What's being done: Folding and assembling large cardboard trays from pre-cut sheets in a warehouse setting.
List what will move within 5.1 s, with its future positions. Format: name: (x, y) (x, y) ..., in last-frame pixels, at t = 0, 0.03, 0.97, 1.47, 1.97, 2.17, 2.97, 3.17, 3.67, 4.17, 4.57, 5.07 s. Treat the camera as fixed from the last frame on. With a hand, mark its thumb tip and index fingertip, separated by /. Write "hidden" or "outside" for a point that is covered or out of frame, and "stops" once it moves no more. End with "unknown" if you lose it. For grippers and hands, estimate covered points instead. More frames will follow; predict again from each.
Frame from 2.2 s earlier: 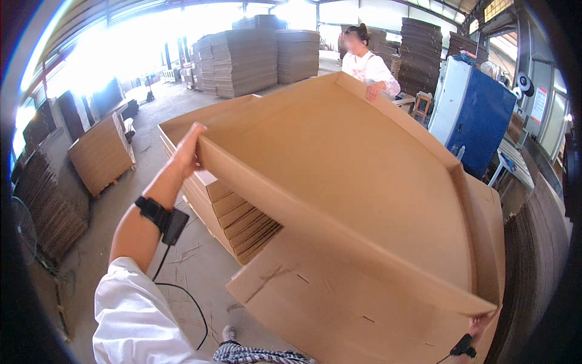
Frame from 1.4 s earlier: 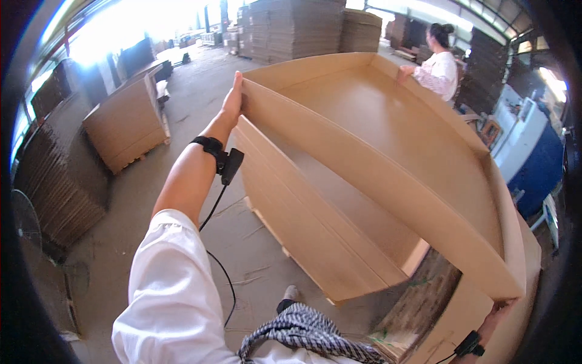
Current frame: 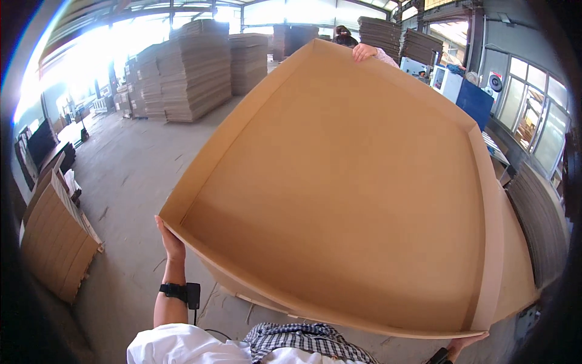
large brown cardboard tray: (341, 191) (341, 189) (378, 188) (361, 182) (362, 185) (361, 186) (344, 180) (347, 195) (350, 212) (347, 211) (338, 195) (327, 189)
left hand: (156, 218)/(173, 205) (157, 217)/(173, 204) (134, 230)/(149, 217) (156, 221)/(174, 209) (160, 214)/(176, 204) (160, 214)/(176, 204) (158, 179)/(169, 180) (161, 178)/(170, 181) (164, 186)/(163, 186) (158, 185)/(158, 187) (173, 200)/(158, 185) (194, 209)/(184, 195)

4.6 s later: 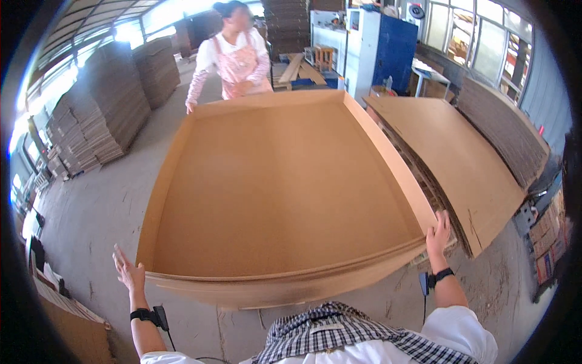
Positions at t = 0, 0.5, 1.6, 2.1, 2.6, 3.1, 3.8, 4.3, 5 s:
large brown cardboard tray: (277, 182) (263, 179) (335, 164) stops
slotted cardboard tray blank: (450, 159) (450, 159) (450, 159) (450, 159) (450, 159) (454, 173) (445, 166) (434, 183) (436, 182)
left hand: (127, 263)/(107, 256) (148, 261)/(133, 252) (492, 235)/(487, 221) (457, 214)/(447, 206) (485, 248)/(479, 245) (423, 272)/(414, 279) (437, 223)/(428, 224) (426, 228)/(410, 236) (440, 215)/(431, 209)
right hand: (428, 223)/(433, 212) (420, 224)/(416, 235) (475, 313)/(472, 312) (508, 266)/(506, 265) (513, 227)/(510, 227) (506, 191)/(507, 185) (503, 183)/(503, 182) (500, 178)/(500, 176) (501, 181)/(499, 179)

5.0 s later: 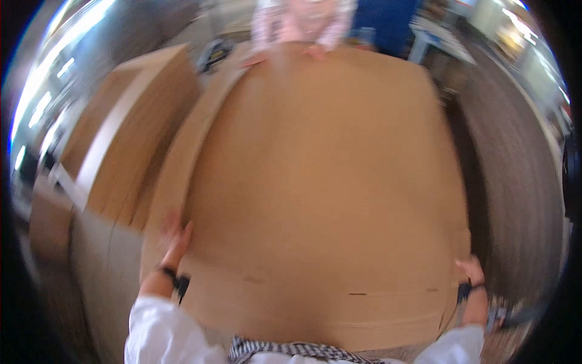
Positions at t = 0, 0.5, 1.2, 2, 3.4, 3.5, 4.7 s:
slotted cardboard tray blank: (314, 182) (353, 175) (352, 182) (339, 178) (341, 202) (351, 196) (360, 180)
left hand: (217, 213)/(205, 196) (204, 212)/(194, 196) (202, 214)/(193, 198) (201, 214)/(192, 199) (193, 240)/(217, 233) (188, 225)/(214, 216) (259, 273)/(277, 248)
right hand: (468, 277)/(471, 270) (466, 275)/(476, 271) (459, 276)/(470, 265) (456, 149)/(466, 126) (241, 266)/(251, 261) (246, 249)/(259, 249) (329, 297)/(351, 266)

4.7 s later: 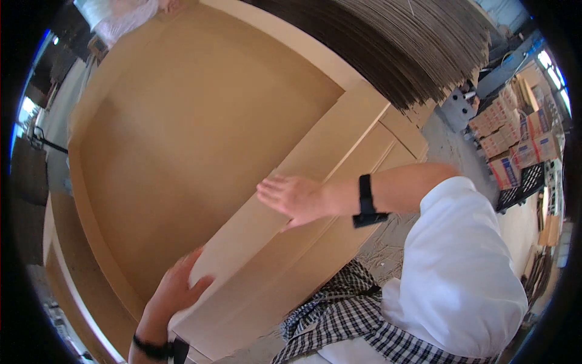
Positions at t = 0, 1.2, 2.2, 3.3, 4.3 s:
slotted cardboard tray blank: (214, 136) (216, 145) (220, 180) (174, 206) (144, 222)
left hand: (212, 281)/(201, 251) (247, 253)/(247, 237) (245, 223)/(241, 211) (174, 339)/(167, 338) (162, 297)/(150, 282)
right hand: (284, 231)/(262, 194) (343, 153)/(329, 144) (369, 133)/(344, 138) (227, 269)/(221, 260) (196, 302)/(191, 277)

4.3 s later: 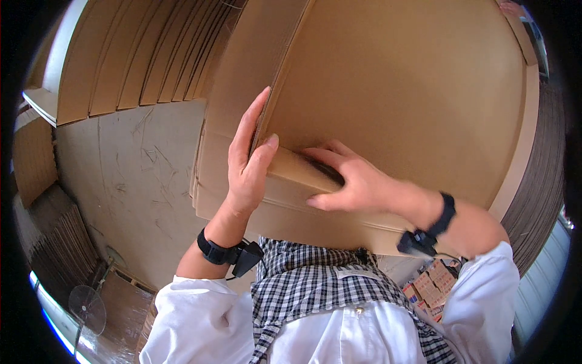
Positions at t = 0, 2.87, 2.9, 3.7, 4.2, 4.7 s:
slotted cardboard tray blank: (400, 91) (455, 73) (452, 71) (475, 88) (474, 85) (414, 50)
left hand: (270, 142)/(264, 94) (220, 100)/(203, 98) (212, 101)/(197, 99) (207, 109)/(201, 111) (206, 109)/(201, 108) (140, 130)/(141, 134)
right hand: (316, 204)/(312, 153) (471, 199)/(466, 194) (471, 197)/(466, 193) (480, 204)/(476, 198) (482, 202)/(477, 194) (483, 189)/(473, 177)

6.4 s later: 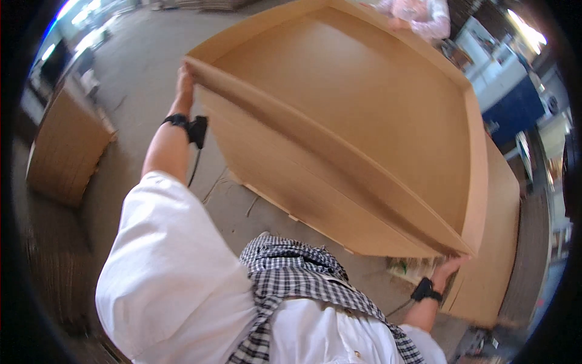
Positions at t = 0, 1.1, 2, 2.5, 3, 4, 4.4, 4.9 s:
slotted cardboard tray blank: (364, 109) (462, 186) (462, 186) (462, 186) (462, 186) hidden hidden hidden
flat slotted cardboard sheet: (491, 237) (491, 237) (491, 237) (471, 262) (469, 267) (467, 244) (472, 255) (493, 266)
left hand: (179, 65)/(184, 67) (309, 244)/(306, 245) (431, 276)/(427, 260) (409, 265)/(404, 263) (406, 280)/(400, 275) (436, 274)/(432, 278) (431, 300)/(445, 289) (440, 264)/(439, 263)
right hand: (471, 256)/(466, 245) (348, 325)/(345, 321) (413, 335)/(412, 334) (455, 301)/(454, 298) (454, 303)/(456, 298) (438, 267)/(437, 263) (460, 262)/(456, 258) (480, 312)/(484, 318)

